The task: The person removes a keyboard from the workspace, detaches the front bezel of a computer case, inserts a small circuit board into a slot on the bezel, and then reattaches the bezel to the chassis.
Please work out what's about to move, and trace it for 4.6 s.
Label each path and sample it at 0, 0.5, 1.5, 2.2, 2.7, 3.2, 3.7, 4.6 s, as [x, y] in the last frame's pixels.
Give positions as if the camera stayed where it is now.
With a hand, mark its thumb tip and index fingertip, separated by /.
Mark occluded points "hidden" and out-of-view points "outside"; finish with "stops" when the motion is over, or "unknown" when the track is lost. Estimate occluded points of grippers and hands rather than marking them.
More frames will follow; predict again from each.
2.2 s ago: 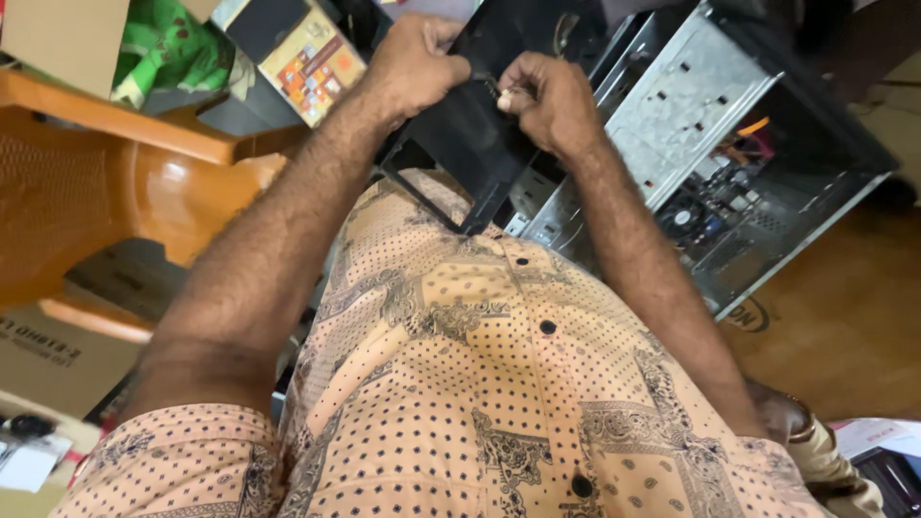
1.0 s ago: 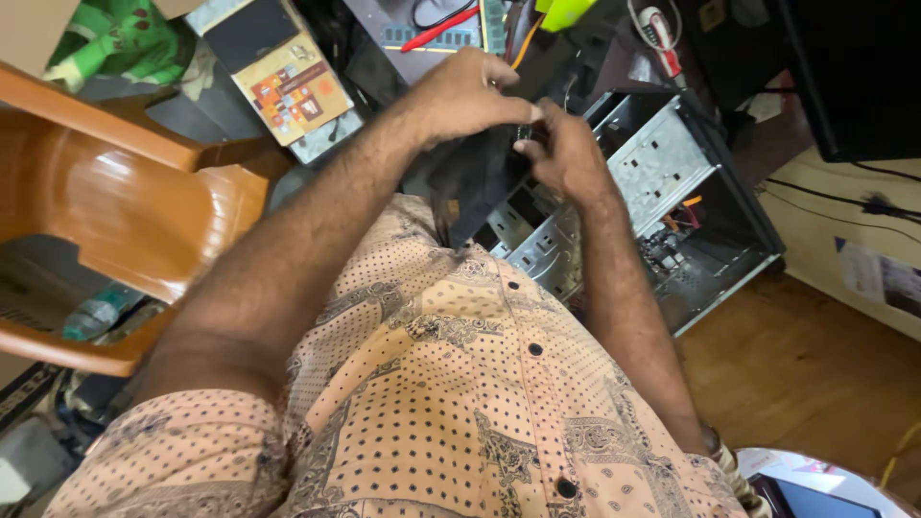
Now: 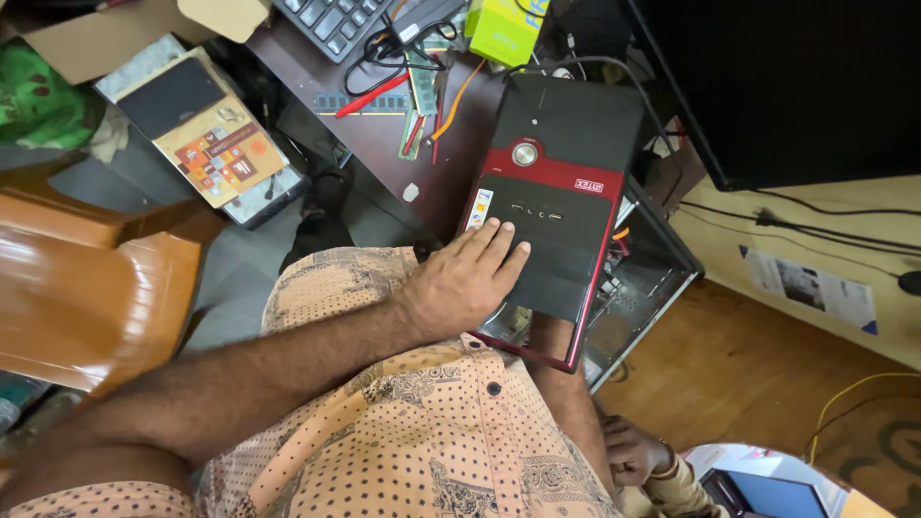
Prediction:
black and red front bezel: [550, 213] [547, 216] [501, 190] [467, 198] [465, 183] [464, 180] stops
small green circuit board: hidden hidden [555, 204] [506, 192] [487, 189] [485, 183] [487, 187] [484, 195]
left hand: [503, 281]/[521, 239] [506, 290]/[535, 253] [450, 247]/[468, 198] [437, 213]/[433, 221] [439, 197]/[429, 194] [440, 196]/[444, 190] [434, 194]/[438, 191] [431, 191]/[436, 188]
right hand: [604, 449]/[593, 442] [610, 463]/[601, 458] [543, 211]/[556, 192] [509, 203]/[537, 174] [490, 193]/[501, 178] [486, 187]/[496, 182] [486, 191]/[496, 188] [484, 209]/[492, 192]

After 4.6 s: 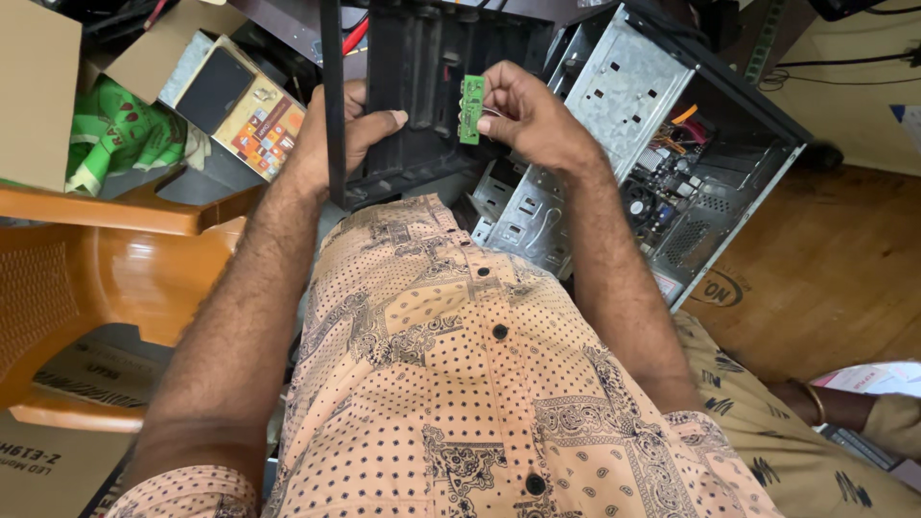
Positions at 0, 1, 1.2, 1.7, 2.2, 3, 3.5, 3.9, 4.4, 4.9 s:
black and red front bezel: [429, 94] [430, 99] [429, 100] [431, 101] [429, 103] [423, 112] [429, 115] [428, 111] [420, 119] [425, 108]
left hand: [401, 118]/[408, 114] [405, 122]/[411, 115] [406, 121]/[412, 112] [410, 123]/[417, 114] [400, 140]/[424, 98] [396, 158]/[425, 106] [402, 164]/[431, 116] [403, 150]/[428, 90] [404, 151]/[432, 104] [402, 135]/[429, 73]
right hand: [475, 125]/[477, 103] [464, 118]/[468, 95] [464, 118]/[468, 95] [464, 114]/[466, 93] [459, 117]/[465, 96] [466, 88]/[463, 96] [462, 89]/[472, 99] [470, 92]/[474, 92] [470, 92]/[478, 94] [468, 106]/[477, 87]

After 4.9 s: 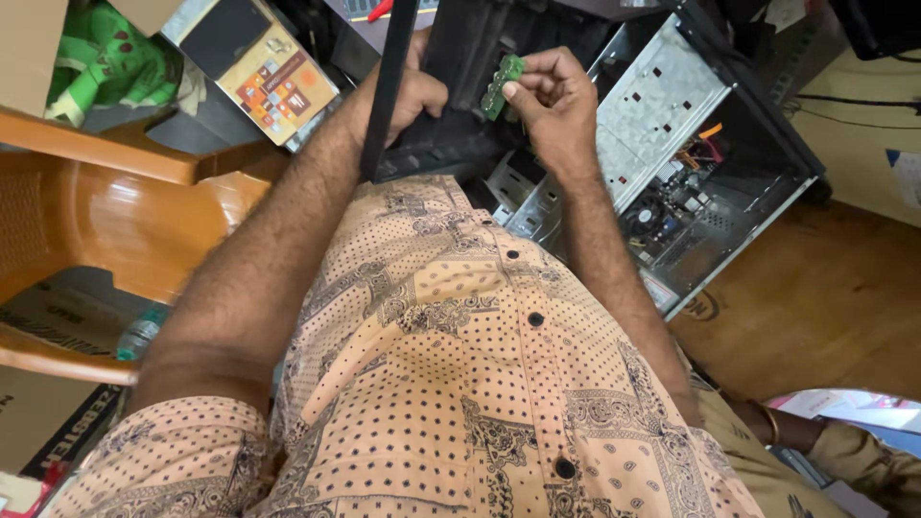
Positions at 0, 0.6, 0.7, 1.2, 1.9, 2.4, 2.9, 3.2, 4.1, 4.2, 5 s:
black and red front bezel: [468, 79] [469, 82] [470, 80] [474, 89] [479, 87] [483, 84] [476, 78] [467, 69] [457, 42] [454, 40] [462, 33]
small green circuit board: [502, 86] [501, 89] [501, 89] [501, 89] [504, 82] [504, 92] [498, 84] [484, 80] [489, 57] stops
left hand: [440, 104]/[476, 43] [442, 113]/[476, 58] [442, 112]/[472, 51] [447, 117]/[474, 67] [454, 91]/[460, 70] [460, 95]/[457, 93] [449, 98]/[457, 81] [430, 85]/[455, 56] outside outside/[443, 34] [482, 79]/outside
right hand: [508, 84]/[521, 66] [506, 86]/[517, 75] [506, 83]/[516, 74] [509, 82]/[521, 75] [507, 80]/[518, 84] [511, 94]/[523, 90] [508, 72]/[519, 83] [493, 69]/[503, 62] [494, 50]/outside [497, 45]/outside [487, 46]/outside

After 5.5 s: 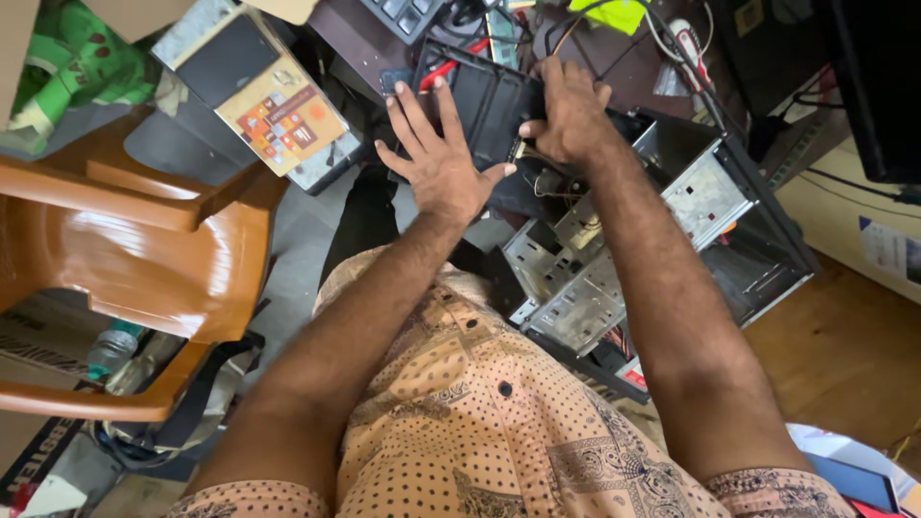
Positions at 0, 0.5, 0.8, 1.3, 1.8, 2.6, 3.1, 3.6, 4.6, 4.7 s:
black and red front bezel: [497, 122] [543, 149] [532, 150] [516, 141] [523, 152] [505, 161] [503, 151] [513, 148] stops
left hand: [512, 169]/[433, 81] [492, 191]/[488, 125] [500, 192]/[521, 124] [492, 168]/[517, 107] [483, 176]/[531, 124] [496, 163]/[509, 94] [490, 162]/[506, 95] [501, 158]/[515, 93] [506, 154]/[518, 92] [508, 157]/[517, 93]
right hand: [529, 133]/[538, 66] [557, 203]/[606, 153] [603, 336]/[638, 284] [649, 367]/[590, 370] [504, 194]/[516, 197] [441, 243]/[503, 194] [452, 208]/[479, 211] [471, 197]/[488, 205] [569, 223]/[649, 229] [589, 255]/[670, 279]

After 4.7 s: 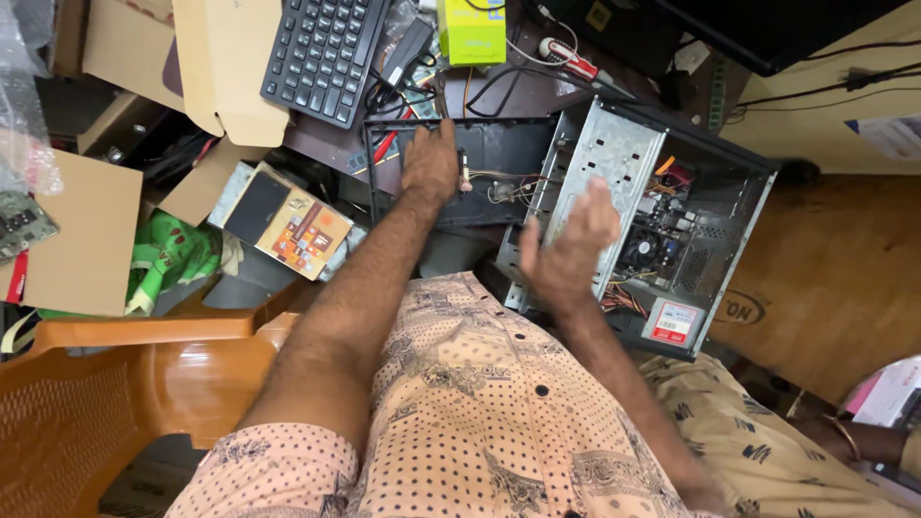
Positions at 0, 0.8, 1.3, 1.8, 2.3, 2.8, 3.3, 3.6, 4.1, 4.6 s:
black and red front bezel: [463, 173] [461, 171] [456, 172] [458, 171] [458, 176] [460, 175] [445, 174] [449, 174] [441, 170] [438, 156]
small green circuit board: [465, 171] [465, 171] [465, 171] [465, 171] [465, 171] [465, 171] [472, 170] [486, 165] [480, 166] [477, 143]
left hand: [465, 184]/[447, 134] [459, 185]/[432, 139] [367, 188]/[334, 176] [372, 181]/[369, 187] [385, 172]/[393, 188] [393, 177]/[402, 178] [414, 206]/[400, 185] [442, 213]/[439, 177] [424, 208]/[425, 165] [425, 209]/[428, 158]
right hand: [535, 218]/[584, 196] [545, 238]/[581, 206] [553, 238]/[582, 208] [551, 244]/[578, 213] [548, 243]/[576, 212] [549, 241]/[578, 208] [479, 166]/[492, 146] [494, 151]/[496, 144] [488, 154]/[488, 147] [480, 139]/[482, 131]

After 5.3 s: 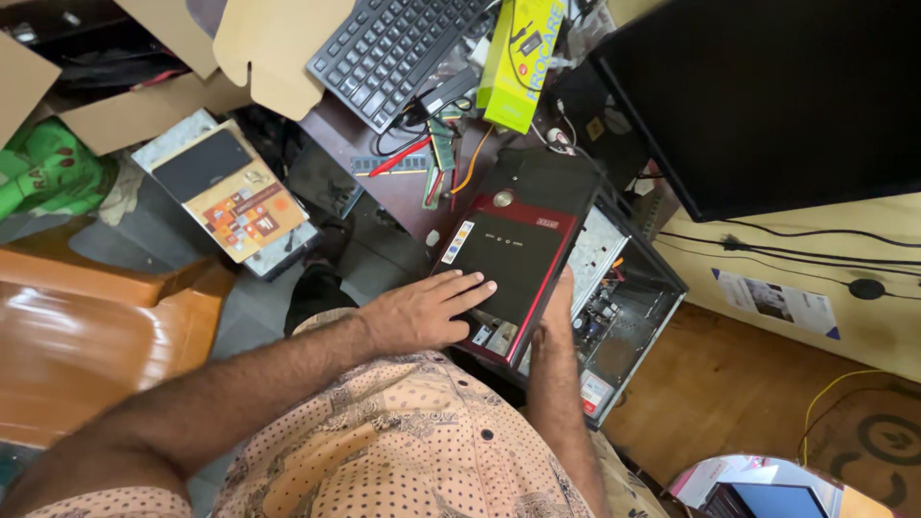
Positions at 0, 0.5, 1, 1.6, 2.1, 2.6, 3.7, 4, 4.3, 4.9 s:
black and red front bezel: [518, 252] [517, 257] [510, 237] [474, 223] [485, 228] [485, 236] [491, 228] [490, 232] [488, 231] [538, 220]
open computer case: [604, 309] [604, 309] [604, 309] [604, 309] [604, 309] [575, 299] [572, 296] [565, 301] [563, 295] [612, 296]
black cable: [563, 162] [563, 162] [563, 162] [563, 162] [563, 162] [563, 162] [563, 162] [563, 162] [563, 162] [551, 188]
left hand: [448, 339]/[442, 329] [471, 353]/[474, 305] [506, 238]/[491, 202] [462, 198]/[477, 227] [483, 221]/[495, 194] [490, 225]/[489, 197] [471, 210]/[472, 210] [478, 216]/[467, 208] [472, 210]/[473, 209] [492, 301]/[484, 221]
right hand: [532, 259]/[528, 249] [541, 255]/[526, 250] [494, 249]/[498, 236] [503, 256]/[514, 234] [639, 320]/[663, 325] [608, 343]/[613, 331] [575, 360]/[581, 340] [565, 375]/[562, 357] [608, 313]/[638, 310] [565, 207]/[568, 180]

